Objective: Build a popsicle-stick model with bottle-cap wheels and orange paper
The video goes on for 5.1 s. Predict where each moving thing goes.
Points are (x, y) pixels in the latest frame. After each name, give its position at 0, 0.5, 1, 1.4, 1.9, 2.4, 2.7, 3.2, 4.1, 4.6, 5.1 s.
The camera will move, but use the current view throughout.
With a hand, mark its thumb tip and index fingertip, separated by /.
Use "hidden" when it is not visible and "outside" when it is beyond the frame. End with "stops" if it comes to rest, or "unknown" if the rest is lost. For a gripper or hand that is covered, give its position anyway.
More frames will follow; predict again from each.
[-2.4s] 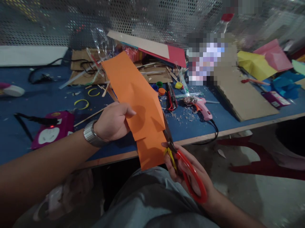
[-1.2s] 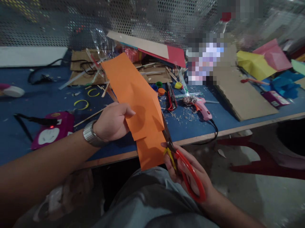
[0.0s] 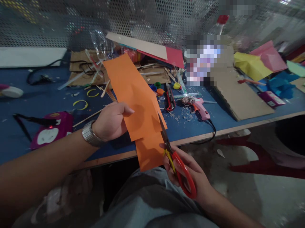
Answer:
folded orange paper: (136, 106) (136, 106) (136, 106) (136, 107) (138, 109) (138, 107) (138, 108) (138, 101) (141, 103) (143, 102) (143, 102)
left hand: (135, 112)/(144, 102) (135, 111)/(141, 104) (134, 111)/(139, 104) (134, 111)/(139, 103) (140, 98)/(144, 99) (145, 104)/(143, 95) (147, 107)/(146, 97) (150, 112)/(150, 99) (151, 116)/(153, 104) (153, 119)/(153, 107) (152, 119)/(153, 108)
right hand: (173, 161)/(163, 146) (171, 160)/(162, 145) (171, 160)/(162, 145) (170, 160)/(161, 145) (170, 161)/(161, 146) (170, 160)/(161, 146) (172, 160)/(161, 146) (172, 159)/(160, 145) (175, 162)/(165, 147) (175, 159)/(160, 153) (171, 158)/(159, 150)

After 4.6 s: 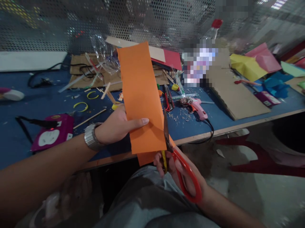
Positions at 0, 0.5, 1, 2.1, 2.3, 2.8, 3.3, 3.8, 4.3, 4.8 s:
right hand: (173, 158)/(160, 153) (170, 157)/(159, 150) (170, 157)/(159, 150) (170, 156)/(163, 158) (170, 156)/(164, 161) (169, 155)/(163, 163) (169, 155)/(163, 163) (168, 156)/(164, 166) (167, 158)/(166, 169) (165, 160)/(160, 160)

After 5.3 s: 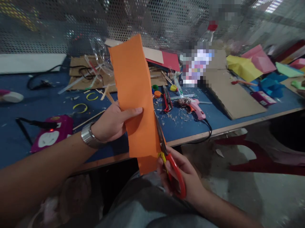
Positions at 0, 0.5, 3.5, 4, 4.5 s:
folded orange paper: (136, 103) (136, 98) (143, 125) (141, 124) (141, 119)
red and yellow handled scissors: (166, 154) (167, 154) hidden (178, 149) (175, 148)
left hand: (146, 109)/(147, 98) (143, 105)/(145, 97) (143, 110)/(147, 99) (143, 112)/(147, 99) (148, 123)/(151, 106)

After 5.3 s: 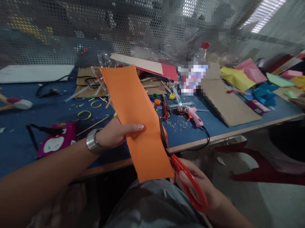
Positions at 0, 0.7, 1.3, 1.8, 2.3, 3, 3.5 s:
folded orange paper: (139, 122) (138, 121) (132, 111) (131, 110) (130, 109) (129, 108) hidden
red and yellow handled scissors: (173, 158) (173, 154) (166, 124) (156, 122) (156, 117) (159, 121) (159, 122)
left hand: (147, 127)/(150, 113) (146, 125)/(149, 110) (138, 110)/(138, 106) unknown
right hand: (180, 176)/(172, 174) (182, 167)/(175, 181) (166, 132)/(164, 141) (164, 129)/(160, 132) (164, 122)/(159, 129) (163, 126)/(159, 133) (163, 128)/(160, 134)

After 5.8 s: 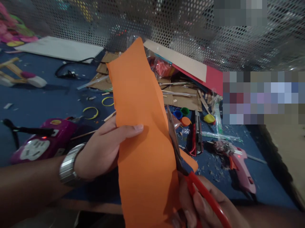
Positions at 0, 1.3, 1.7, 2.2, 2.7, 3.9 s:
folded orange paper: (144, 134) (142, 132) (141, 131) (139, 130) stops
left hand: (152, 130)/(150, 118) (151, 127)/(149, 117) stops
right hand: (196, 200)/(193, 222) (191, 193)/(186, 221) (188, 194)/(182, 218) (186, 193)/(185, 220) (184, 191)/(183, 216) (186, 187)/(166, 207)

